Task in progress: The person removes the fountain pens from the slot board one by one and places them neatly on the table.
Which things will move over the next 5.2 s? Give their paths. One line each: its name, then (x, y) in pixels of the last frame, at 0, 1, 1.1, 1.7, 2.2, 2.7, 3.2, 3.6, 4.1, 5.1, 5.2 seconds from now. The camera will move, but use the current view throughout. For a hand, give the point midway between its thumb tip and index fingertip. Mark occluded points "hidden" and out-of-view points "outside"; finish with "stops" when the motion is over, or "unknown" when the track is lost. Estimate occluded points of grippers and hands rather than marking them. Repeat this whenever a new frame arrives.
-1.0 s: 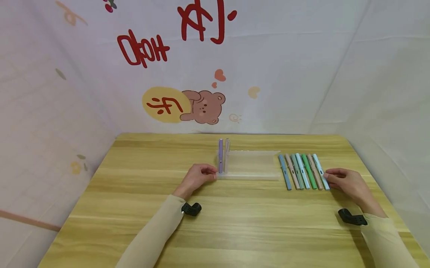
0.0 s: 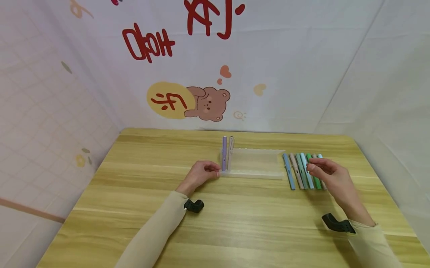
pale pink fountain pen: (230, 153) (230, 153) (230, 153) (230, 153) (230, 153) (232, 150) (237, 148) (244, 147) (250, 149) (285, 150) (288, 151)
right hand: (311, 165) (260, 165) (256, 166) (237, 161) (230, 160) (231, 158) (235, 154) (242, 153) (250, 156) (286, 157) (290, 157)

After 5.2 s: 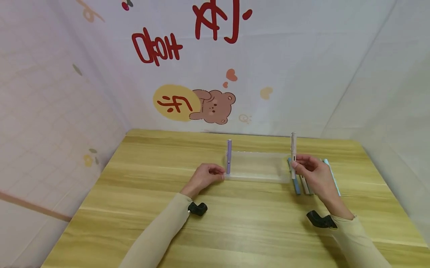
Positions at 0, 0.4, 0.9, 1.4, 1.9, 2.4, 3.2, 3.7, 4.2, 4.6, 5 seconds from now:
pale pink fountain pen: (294, 155) (308, 160) (325, 163) (335, 166) (343, 168) (342, 172) (341, 176) stops
right hand: (296, 161) (311, 166) (326, 169) (337, 172) (343, 175) (346, 177) (345, 180) (344, 181) (343, 182) (344, 182) (348, 182)

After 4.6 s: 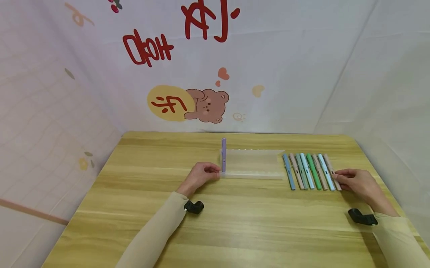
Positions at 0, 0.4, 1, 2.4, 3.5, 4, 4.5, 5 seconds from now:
purple fountain pen: (224, 155) (224, 155) (224, 155) (224, 155) (223, 154) (223, 155) (225, 150) (232, 146)
right hand: (338, 176) (342, 176) (321, 164) (242, 164) (224, 160) (224, 159) (225, 153) (232, 150)

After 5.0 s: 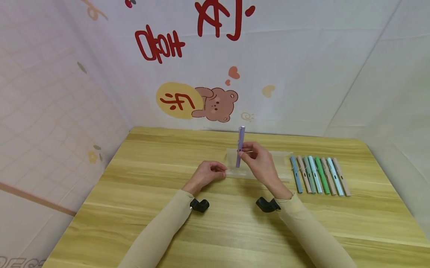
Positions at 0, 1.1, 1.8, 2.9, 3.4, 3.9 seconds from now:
purple fountain pen: (240, 147) (272, 152) (308, 157) (348, 164) (352, 173) hidden
right hand: (240, 150) (273, 155) (310, 161) (353, 167) (354, 175) unknown

